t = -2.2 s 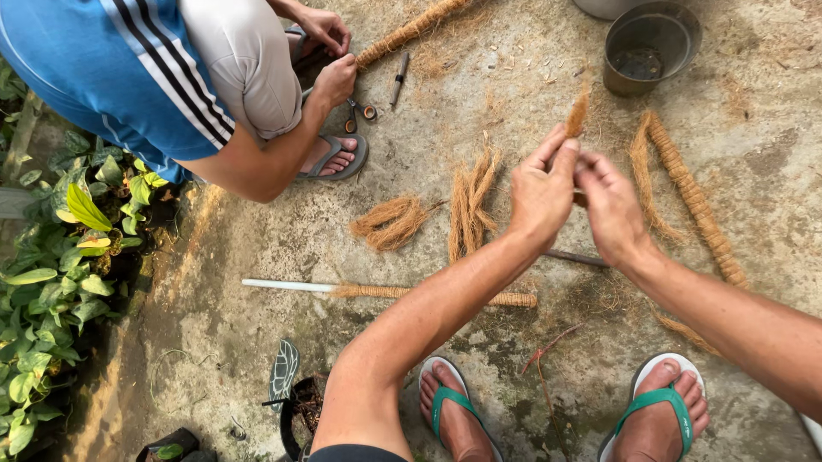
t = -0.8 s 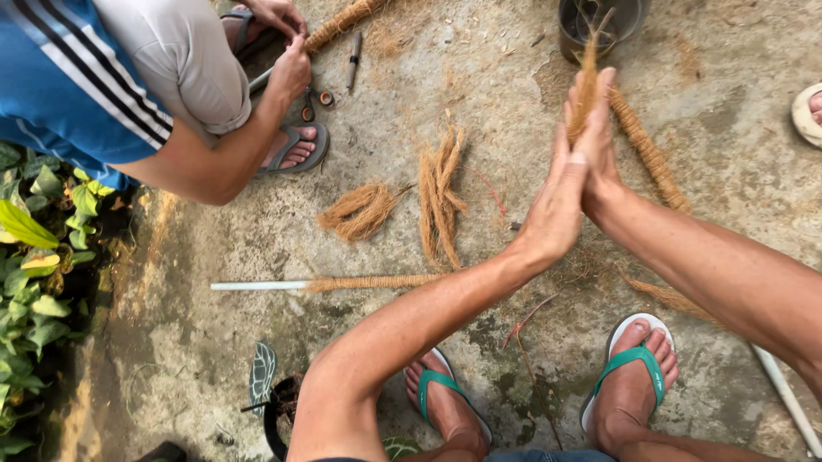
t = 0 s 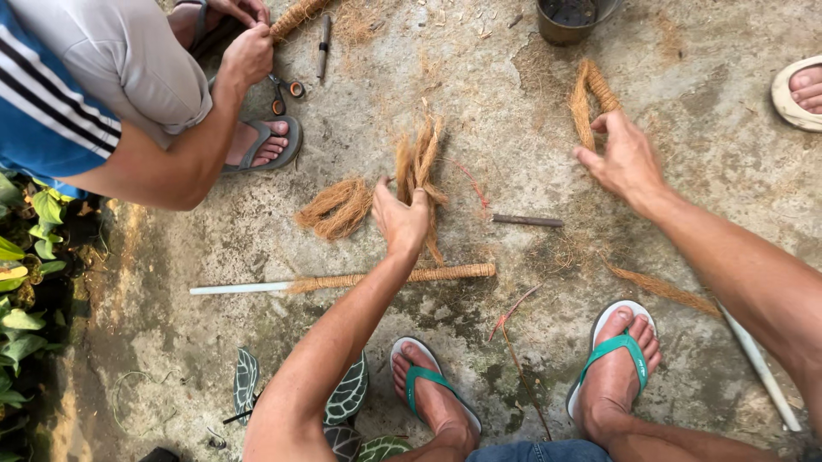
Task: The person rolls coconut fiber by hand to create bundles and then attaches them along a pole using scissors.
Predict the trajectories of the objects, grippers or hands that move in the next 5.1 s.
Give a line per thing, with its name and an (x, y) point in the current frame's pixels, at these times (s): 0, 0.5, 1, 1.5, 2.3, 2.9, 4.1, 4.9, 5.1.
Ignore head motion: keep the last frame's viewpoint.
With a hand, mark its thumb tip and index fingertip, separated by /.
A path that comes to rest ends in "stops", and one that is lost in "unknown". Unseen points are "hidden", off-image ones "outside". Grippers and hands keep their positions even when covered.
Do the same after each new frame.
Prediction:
long coconut fiber bundle: (582, 122) (504, 143) (546, 152) (505, 146) (575, 118) (549, 133) (518, 121) (542, 117) (562, 104)
left hand: (419, 194)/(385, 179) (508, 141)/(494, 121) (532, 162)/(539, 148) (482, 97)/(490, 68) (550, 143)/(551, 87) (547, 131)/(539, 89) (493, 116)/(506, 99) (541, 140)/(546, 125) (561, 160)/(557, 132)
right hand: (583, 151)/(599, 134) (520, 180)/(521, 160) (586, 65)/(523, 85) (535, 132)/(509, 84) (603, 12)/outside (604, 28)/(581, 10) (546, 120)/(516, 92) (597, 60)/(572, 49) (604, 60)/(579, 62)

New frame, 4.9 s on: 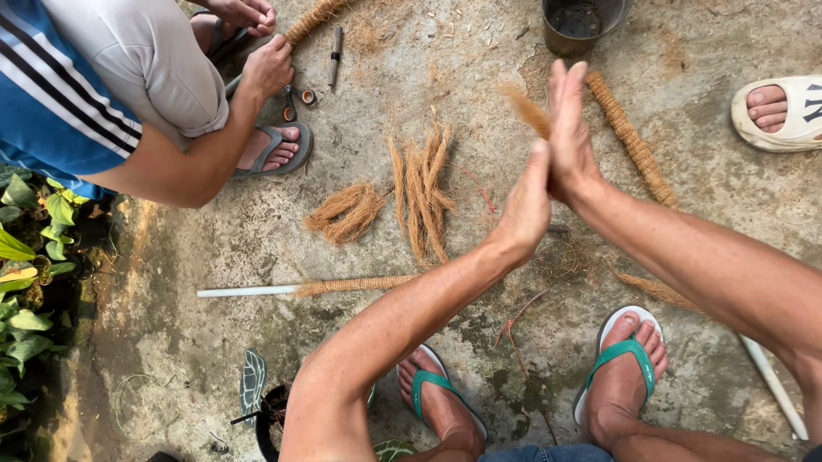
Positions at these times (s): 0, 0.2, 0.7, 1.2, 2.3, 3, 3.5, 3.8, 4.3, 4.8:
long coconut fiber bundle: (539, 122) (559, 110) (504, 106) (485, 114) (524, 94) (538, 111) (526, 155) (528, 145) (548, 133) (515, 138)
left hand: (539, 145)/(543, 131) (559, 165)/(555, 138) (509, 127)/(506, 113) (457, 108)/(475, 109) (520, 142)/(533, 126) (535, 164)/(530, 158) (502, 131)/(505, 106) (499, 112)/(507, 89) (542, 145)/(542, 115) (523, 131)/(522, 119)
right hand: (591, 68)/(568, 58) (598, 68)/(575, 71) (516, 135)/(504, 110) (492, 158)/(477, 142) (568, 83)/(548, 70) (543, 95)/(535, 78) (552, 114)/(515, 105) (562, 105)/(529, 89) (591, 57)/(564, 49) (542, 105)/(517, 97)

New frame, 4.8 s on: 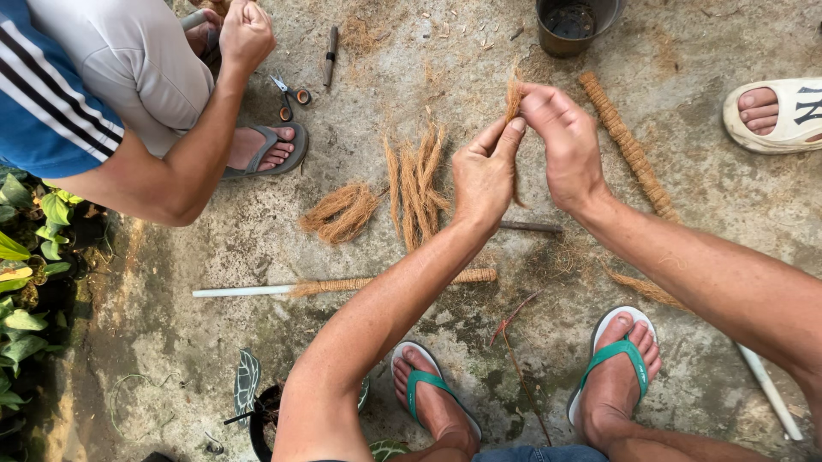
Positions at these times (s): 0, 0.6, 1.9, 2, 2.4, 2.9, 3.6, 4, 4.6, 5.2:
long coconut fiber bundle: (514, 135) (510, 162) (531, 183) (516, 174) (501, 163) (390, 167) (398, 185) stops
thin coconut fiber bundle: (650, 290) (650, 290) (650, 290) (650, 290) (650, 290) (650, 290) (650, 290) (650, 290) (650, 290) (632, 285)
short dark stick: (529, 227) (529, 227) (529, 227) (529, 227) (529, 227) (529, 227) (523, 224) (523, 220) (474, 218) (478, 238)
left hand: (521, 128)/(521, 115) (483, 103)/(480, 75) (506, 129)/(509, 108) (481, 119)/(481, 103) (487, 157)/(483, 156) (398, 167)/(397, 175) (462, 259)/(466, 254) (475, 269)/(482, 260) (470, 232)/(474, 231) (466, 258)/(470, 252)
right hand: (541, 101)/(515, 93) (537, 119)/(503, 97) (551, 78)/(526, 92) (529, 120)/(508, 130) (504, 176)/(496, 173) (527, 172)/(525, 175) (549, 225)/(548, 214) (544, 234)/(542, 228) (532, 208)/(525, 204) (541, 301)/(524, 287)

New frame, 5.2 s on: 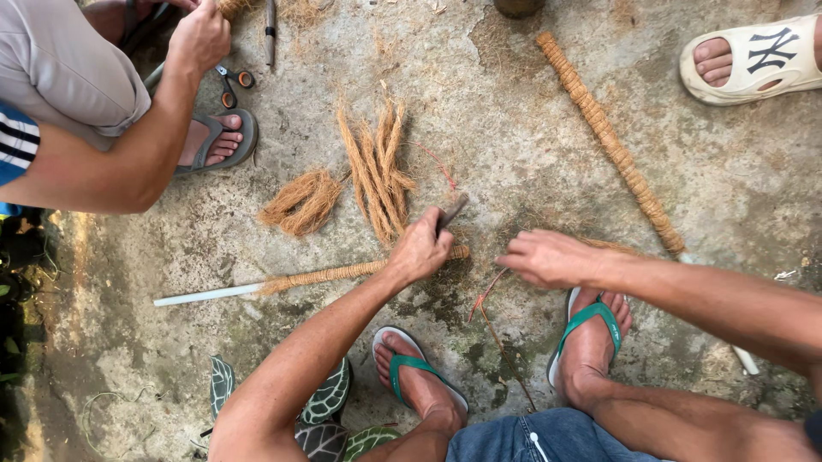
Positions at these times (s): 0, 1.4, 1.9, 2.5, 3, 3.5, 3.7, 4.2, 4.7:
thin coconut fiber bundle: (606, 246) (594, 171) (519, 161) (509, 123) (500, 111) (530, 72) (509, 88) (488, 123) (497, 123)
short dark stick: (448, 216) (475, 318) stops
left hand: (440, 236)/(443, 230) (489, 282)/(485, 285) (502, 147)/(502, 140) (467, 65)/(453, 34) (457, 62)/(451, 34) (523, 91)/(521, 66) (504, 94)/(512, 85) (463, 77)/(453, 55) (523, 97)/(504, 46)
right hand: (518, 271)/(501, 259) (592, 162)/(584, 153) (528, 142)/(516, 139) (519, 107)/(481, 70) (524, 105)/(484, 51) outside (500, 40)/(494, 23) (489, 80)/(479, 69) outside

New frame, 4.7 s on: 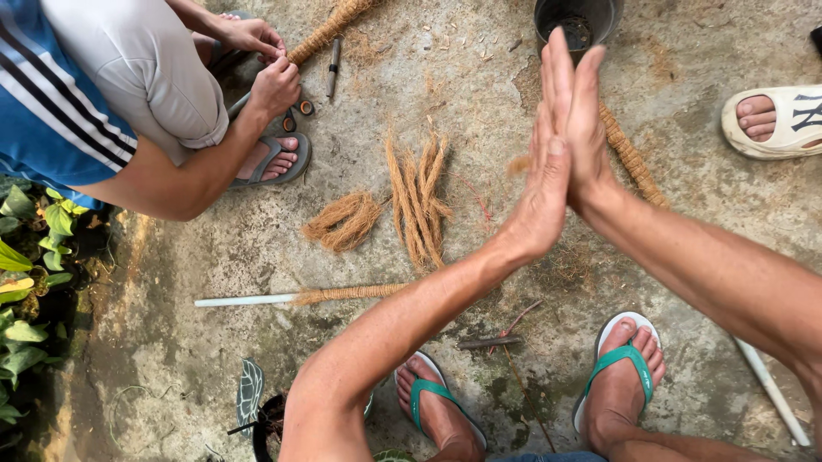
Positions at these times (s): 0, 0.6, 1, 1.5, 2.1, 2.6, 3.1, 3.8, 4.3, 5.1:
thin coconut fiber bundle: (527, 162) (543, 149) (521, 164) (490, 135) (505, 136) (568, 115) (526, 119) (572, 116) (570, 104) (512, 151)
left hand: (553, 143)/(540, 98) (555, 174)/(552, 131) (509, 137)/(506, 121) (468, 110)/(468, 98) (492, 110)/(481, 75) (570, 158)/(560, 133) (522, 127)/(521, 119) (546, 145)/(550, 117) (568, 159)/(561, 137) (487, 116)/(478, 99)
right hand: (603, 55)/(567, 33) (625, 50)/(588, 25) (548, 112)/(519, 110) (509, 175)/(502, 144) (564, 152)/(514, 123) (617, 74)/(580, 66) (535, 142)/(520, 135) (604, 113)/(564, 112) (620, 91)/(587, 81) (518, 167)/(501, 136)

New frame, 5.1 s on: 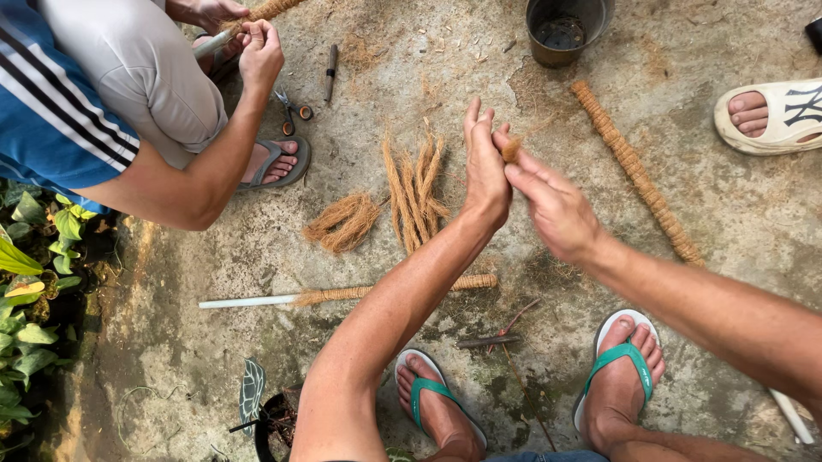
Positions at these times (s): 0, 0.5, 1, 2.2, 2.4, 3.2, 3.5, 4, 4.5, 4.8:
thin coconut fiber bundle: (510, 150) (530, 144) (573, 142) hidden hidden (527, 168) (509, 177) (448, 195) (428, 189) (428, 189)
left hand: (484, 116)/(477, 99) (497, 100)/(498, 77) (569, 160)/(566, 133) (517, 128)/(518, 91) (505, 122)/(508, 96) (517, 143)/(512, 123) (489, 161)/(474, 149) (444, 199)/(449, 199) (424, 228)/(420, 217) (470, 296)/(483, 279)
right hand: (515, 166)/(499, 136) (567, 136)/(525, 111) (622, 75)/(586, 69) (573, 132)/(541, 98) (563, 136)/(534, 102) (534, 137)/(505, 135) (513, 191)/(504, 185) (514, 237)/(510, 222) (524, 246)/(521, 235) (523, 266)/(521, 253)

